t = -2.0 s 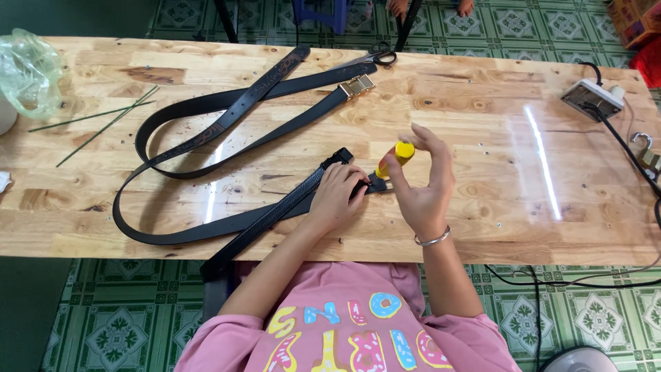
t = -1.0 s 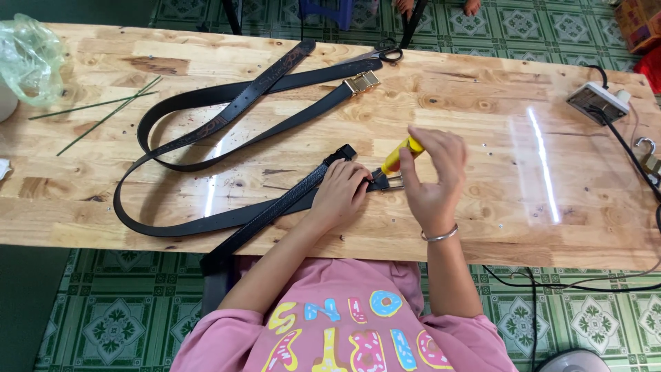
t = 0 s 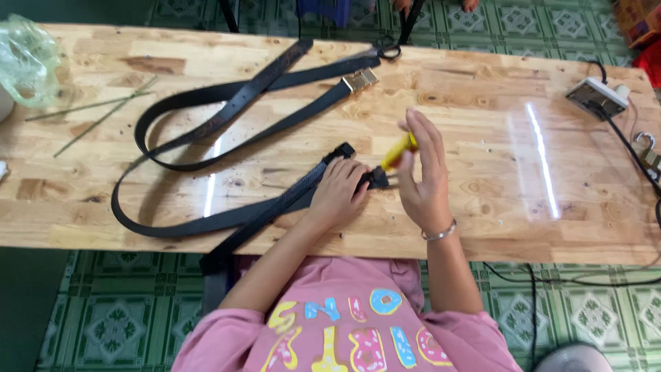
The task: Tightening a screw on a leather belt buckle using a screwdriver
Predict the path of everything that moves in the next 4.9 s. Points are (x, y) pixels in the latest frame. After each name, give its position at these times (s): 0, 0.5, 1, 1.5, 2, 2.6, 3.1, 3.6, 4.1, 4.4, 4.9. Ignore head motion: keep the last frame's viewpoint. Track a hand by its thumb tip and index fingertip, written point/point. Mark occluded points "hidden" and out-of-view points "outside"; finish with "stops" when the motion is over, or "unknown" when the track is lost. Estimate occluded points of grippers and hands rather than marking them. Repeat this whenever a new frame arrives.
yellow and red screwdriver: (397, 153) (397, 149) (403, 145) (414, 148) (413, 155) (413, 137) (402, 145) (409, 150) (416, 148) (415, 147) (406, 150)
left hand: (369, 182)/(369, 167) (373, 187)/(367, 168) (377, 188)/(369, 168) (376, 186)/(369, 168) (376, 186)/(370, 168) (379, 182)/(371, 152) (409, 155)/(395, 125) (393, 178)/(394, 139) (371, 168)/(366, 133) (352, 156)/(345, 127) (365, 165)/(378, 141)
right hand: (405, 146)/(410, 112) (395, 146)/(413, 119) (396, 141)/(414, 127) (410, 137)/(430, 117) (402, 141)/(417, 124) (417, 137)/(426, 105) (415, 165)/(407, 117) (417, 153)/(403, 121) (424, 174)/(401, 117) (442, 171)/(403, 117) (397, 163)/(387, 127)

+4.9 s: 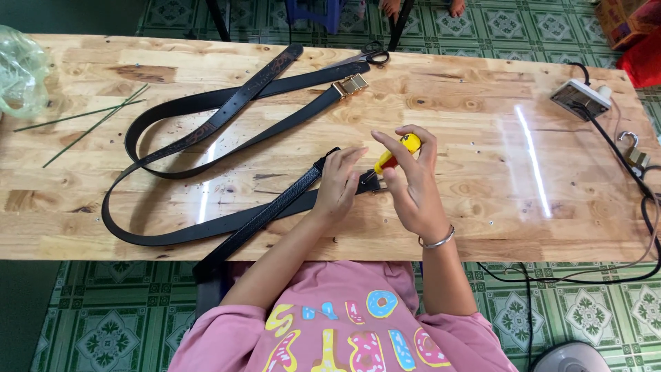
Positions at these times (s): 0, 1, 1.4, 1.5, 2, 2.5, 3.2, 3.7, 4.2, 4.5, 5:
yellow and red screwdriver: (393, 155) (391, 159) (390, 159) (391, 159) (390, 158) (395, 155) (390, 156) (389, 160) (390, 154) (379, 161) (381, 158)
left hand: (356, 171)/(368, 147) (356, 169)/(364, 150) (362, 170)/(355, 141) (358, 169)/(358, 143) (344, 167)/(357, 142) (345, 174)/(359, 144) (346, 176)/(362, 147) stops
right hand: (385, 168)/(374, 133) (382, 192)/(367, 145) (395, 185)/(369, 143) (396, 182)/(370, 142) (400, 177)/(362, 147) (410, 160)/(402, 119) (384, 158)/(394, 123) (384, 160)/(389, 130) (397, 159)/(391, 121) (379, 164)/(377, 136) (381, 161)/(381, 133)

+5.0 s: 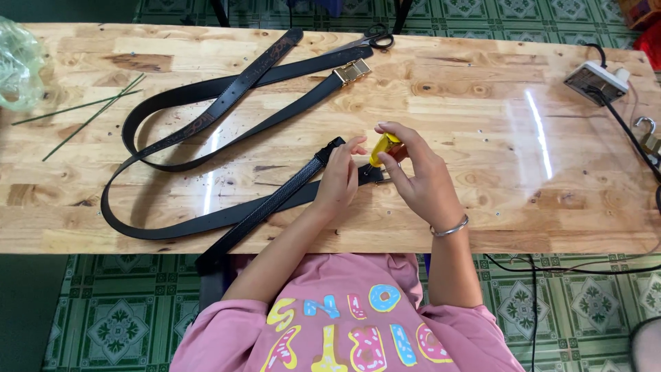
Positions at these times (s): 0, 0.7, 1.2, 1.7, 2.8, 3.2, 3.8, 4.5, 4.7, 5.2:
yellow and red screwdriver: (382, 150) (388, 149) (397, 153) (395, 154) (399, 139) (388, 143) (381, 144) (384, 146) stops
left hand: (351, 165)/(366, 139) (352, 166)/(368, 143) (353, 165)/(368, 143) (354, 165)/(370, 146) (365, 175)/(372, 168) (366, 174)/(368, 170) (366, 158)/(370, 156) (354, 158)/(362, 147) (339, 158)/(352, 166) (336, 155)/(347, 161)
right hand: (382, 153)/(382, 124) (388, 150)/(390, 120) (399, 151)/(399, 124) (391, 154)/(396, 126) (398, 132)/(417, 106) (381, 142)/(395, 115) (374, 146)/(385, 119) (392, 145)/(390, 120) (396, 146)/(391, 119) (381, 154)/(389, 128)

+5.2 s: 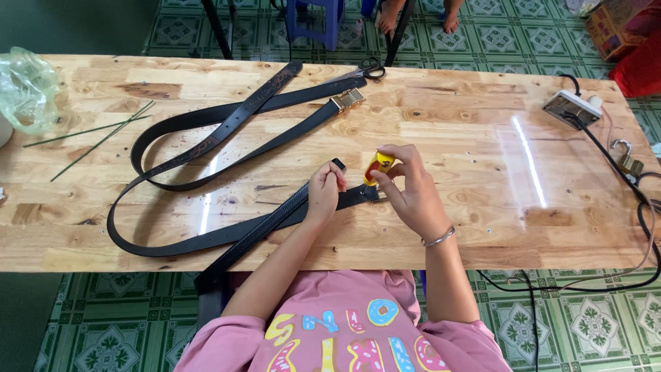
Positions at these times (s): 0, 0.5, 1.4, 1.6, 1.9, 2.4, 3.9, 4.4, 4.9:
right hand: (376, 172)/(382, 148) (382, 170)/(388, 152) (391, 175)/(391, 137) (381, 177)/(379, 149) (382, 177)/(381, 146) (383, 178)/(380, 146) (384, 168)/(383, 141) (387, 173)/(383, 137) (379, 168)/(379, 143)

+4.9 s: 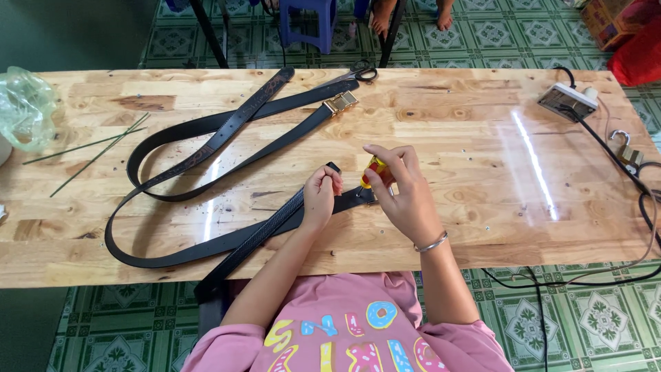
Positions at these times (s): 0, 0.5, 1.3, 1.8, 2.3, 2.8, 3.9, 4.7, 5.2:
yellow and red screwdriver: (373, 173) (374, 170) (369, 168) (373, 177) (379, 181) (380, 171) (405, 150) (404, 162) (390, 161)
black textured belt with black buckle: (268, 229) (268, 229) (268, 229) (268, 229) (268, 229) (268, 229) (264, 232) (259, 242) (259, 242)
left hand: (329, 179)/(341, 182) (330, 181)/(341, 183) (330, 181)/(342, 183) (330, 181)/(342, 183) (330, 180)/(341, 182) (341, 186)/(354, 184) (334, 188)/(314, 173) (335, 202)/(326, 186) (334, 200)/(323, 187)
right hand: (370, 172)/(368, 148) (377, 174)/(372, 141) (364, 167)/(368, 147) (378, 176)/(368, 149) (370, 166)/(374, 151) (375, 164)/(380, 138) (420, 145)/(424, 139) (433, 146)/(421, 143) (418, 148)/(410, 145)

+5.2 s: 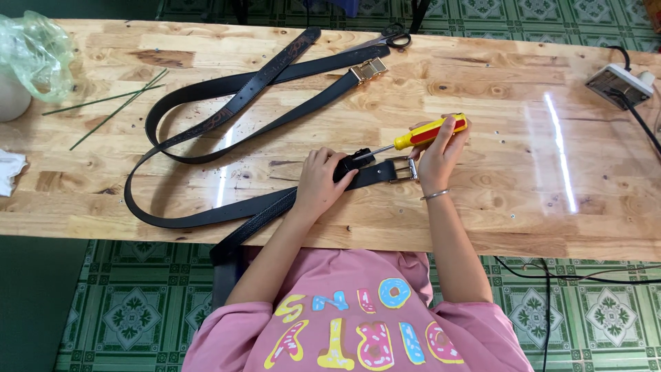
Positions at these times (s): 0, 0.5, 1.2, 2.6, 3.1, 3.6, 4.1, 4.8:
yellow and red screwdriver: (421, 134) (407, 116) (409, 121) (413, 121) (408, 122) (413, 122) (405, 118) (403, 120)
right hand: (455, 122)/(446, 118) (421, 89)/(423, 95) (420, 94)/(422, 99) (429, 97)/(428, 101) (421, 97)/(420, 101) (428, 97)/(428, 101) (412, 95)/(410, 107) (401, 106)/(406, 114)

